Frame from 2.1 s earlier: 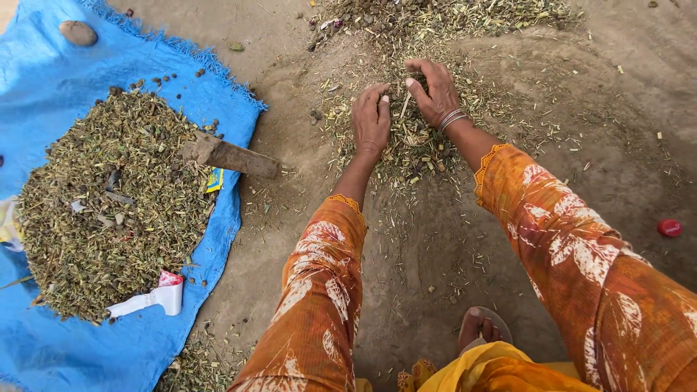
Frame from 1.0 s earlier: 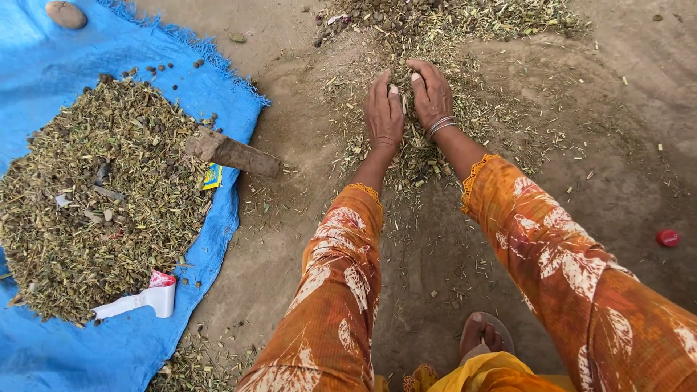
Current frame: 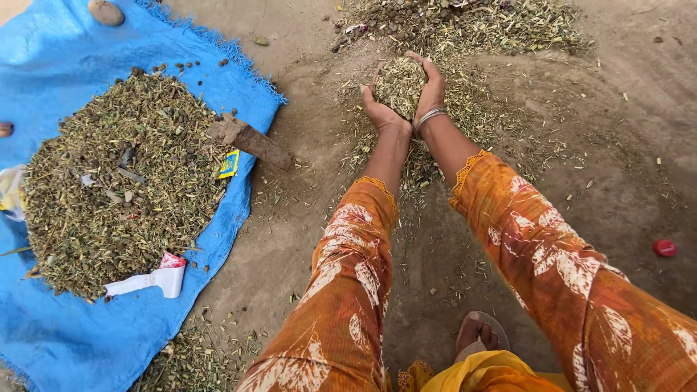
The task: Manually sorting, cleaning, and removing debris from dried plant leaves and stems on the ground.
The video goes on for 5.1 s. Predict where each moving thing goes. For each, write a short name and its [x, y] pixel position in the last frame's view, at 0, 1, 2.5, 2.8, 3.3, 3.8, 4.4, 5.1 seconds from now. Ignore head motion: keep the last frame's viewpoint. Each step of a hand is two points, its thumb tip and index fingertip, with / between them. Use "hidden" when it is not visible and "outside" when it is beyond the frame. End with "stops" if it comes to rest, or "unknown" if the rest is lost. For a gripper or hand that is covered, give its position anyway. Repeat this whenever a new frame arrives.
handful of dried green leaves and stems: [399, 86] [358, 62] [202, 113] [189, 130] [175, 149] hidden hidden hidden
left hand: [363, 85]/[381, 61] [309, 67]/[330, 48] [155, 138]/[170, 111] [145, 158]/[165, 137] [128, 170]/[158, 169] [181, 170]/[184, 163] [202, 185]/[202, 179] [124, 154]/[91, 138]
right hand: [426, 57]/[408, 50] [388, 37]/[371, 37] [216, 79]/[191, 83] [202, 97]/[188, 104] [172, 117]/[182, 115] [197, 152]/[193, 155] [212, 170]/[204, 171] [129, 140]/[97, 132]

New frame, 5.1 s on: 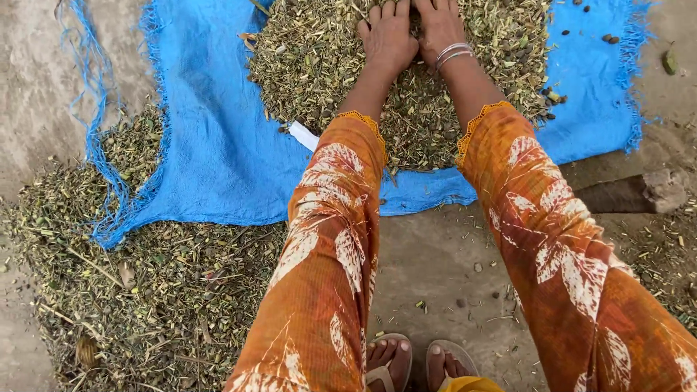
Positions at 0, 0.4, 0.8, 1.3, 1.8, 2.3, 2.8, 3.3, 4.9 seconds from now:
left hand: [408, 44]/[405, 4] [369, 29]/[352, 7] [429, 39]/[414, 3] [431, 70]/[424, 30] [389, 93]/[383, 55] [349, 77]/[336, 37] [363, 113]/[357, 76] [386, 125]/[384, 94] outside
right hand: [424, 35]/[415, 4] [380, 27]/[362, 8] unknown

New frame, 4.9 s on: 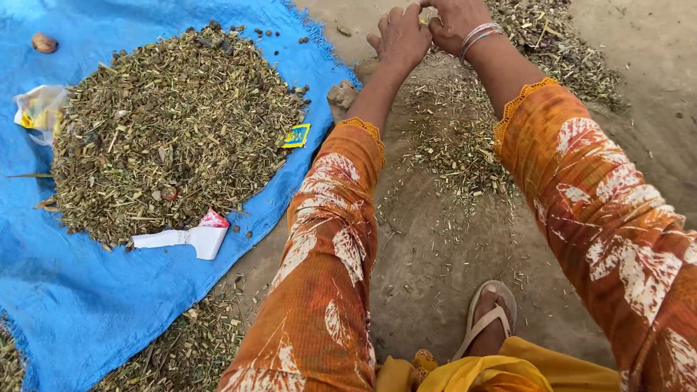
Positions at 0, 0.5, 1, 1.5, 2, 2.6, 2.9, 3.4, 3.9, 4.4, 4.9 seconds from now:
handful of dried leaves with dark clods: hidden hidden hidden outside outside [516, 19] [506, 19] [502, 52] [497, 42] [482, 44] [465, 33]
small white paper scrap: hidden hidden hidden hidden hidden hidden hidden [525, 40] [516, 37] [506, 33] [494, 23]
left hand: [423, 30]/[422, 6] [460, 66]/[457, 47] [466, 69]/[463, 49] [457, 11]/outside outside [491, 9]/outside [491, 34]/[496, 5] [471, 46]/[467, 19] [488, 28]/[483, 12] [449, 33]/[466, 27] [423, 25]/[436, 24]

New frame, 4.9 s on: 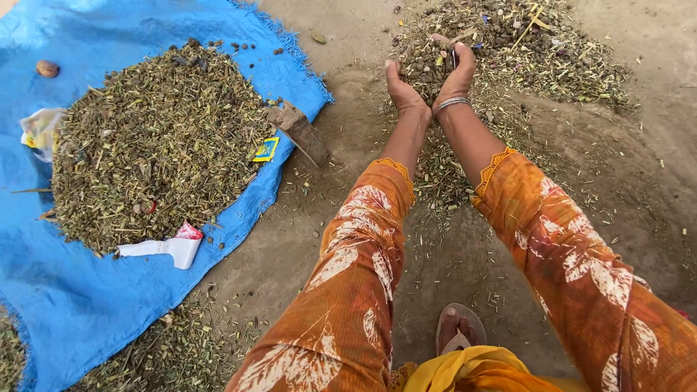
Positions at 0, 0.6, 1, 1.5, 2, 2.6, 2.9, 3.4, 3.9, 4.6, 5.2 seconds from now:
handful of dried leaves with dark clods: [426, 69] [368, 44] [308, 49] [241, 85] [208, 98] [194, 103] hidden hidden hidden hidden hidden
small white paper scrap: [454, 59] hidden hidden hidden hidden [208, 77] [208, 77] [208, 77] [208, 77] [201, 85] [195, 92]
left hand: [385, 61]/[400, 57] [324, 44]/[341, 30] [267, 47]/[278, 28] [203, 94]/[219, 79] [168, 110]/[189, 97] [197, 124]/[199, 128] [218, 135]/[205, 121] [232, 133]/[216, 113] [232, 136]/[223, 119] [218, 110]/[201, 86] [195, 99]/[197, 94]
right hand: [459, 43]/[443, 40] [402, 19]/[388, 19] [336, 9]/[312, 11] [259, 56]/[240, 59] [220, 69]/[207, 73] [221, 119]/[219, 120] [228, 133]/[213, 114] [240, 134]/[222, 110] [246, 112]/[228, 97] [231, 77]/[222, 62] [224, 88]/[204, 76]

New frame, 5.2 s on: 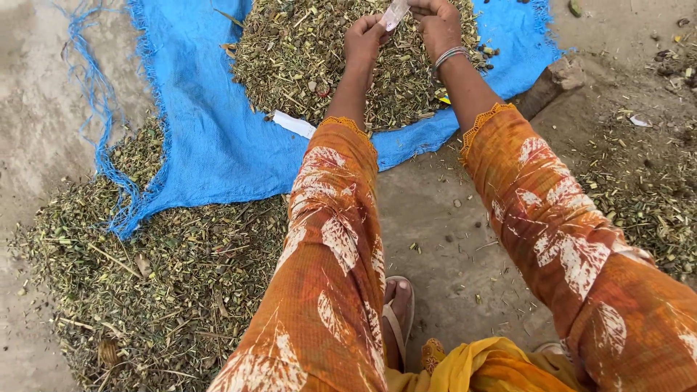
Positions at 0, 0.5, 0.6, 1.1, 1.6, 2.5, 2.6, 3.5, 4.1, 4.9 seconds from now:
small white paper scrap: [394, 14] [401, 42] [400, 42] [398, 42] [393, 46] [387, 47] [386, 46] [376, 41] [381, 41] [384, 46]
left hand: [384, 22]/[388, 18] [386, 50]/[389, 42] [386, 49]/[390, 40] [378, 44]/[385, 39] [382, 51]/[375, 29] [376, 52]/[377, 42] [375, 50]/[374, 42] [363, 53]/[363, 33] [371, 41]/[373, 41] [378, 47]/[378, 40]
right hand: [419, 23]/[407, 1] [416, 38]/[414, 37] [415, 39]/[412, 39] [413, 34]/[406, 33] [409, 44]/[410, 24] [404, 44]/[401, 21] [402, 44]/[399, 21] [389, 45]/[382, 29] [395, 25]/[388, 31] [390, 38]/[386, 28]

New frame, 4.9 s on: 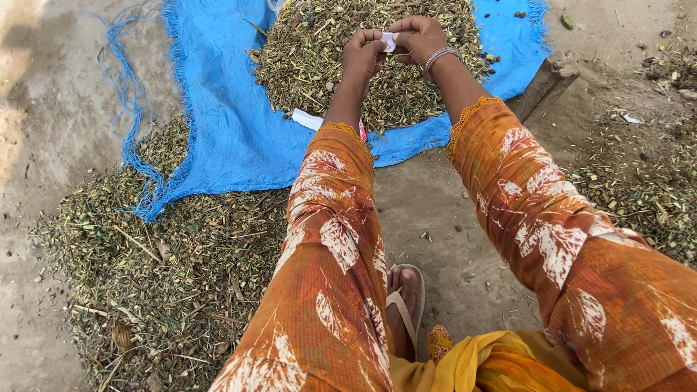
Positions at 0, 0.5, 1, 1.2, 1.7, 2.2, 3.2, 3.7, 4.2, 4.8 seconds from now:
small white paper scrap: [389, 41] [396, 41] [398, 40] [397, 40] [399, 37] [398, 35] [425, 32] [434, 32] [489, 32] [521, 62]
left hand: [383, 45]/[383, 38] [388, 38]/[388, 36] [390, 40]/[393, 43] [391, 41]/[392, 38] [395, 42]/[394, 39] [394, 36]/[395, 39] [420, 29]/[422, 29] [428, 29]/[434, 33] [482, 31]/[477, 34] [517, 66]/[517, 64]
right hand: [394, 35]/[391, 27] [403, 35]/[393, 28] [402, 37]/[398, 31] [406, 38]/[400, 32] [404, 37]/[401, 27] [403, 38]/[403, 32] [429, 31]/[431, 29] [440, 31]/[441, 29] [495, 33]/[500, 33] [527, 64]/[535, 58]

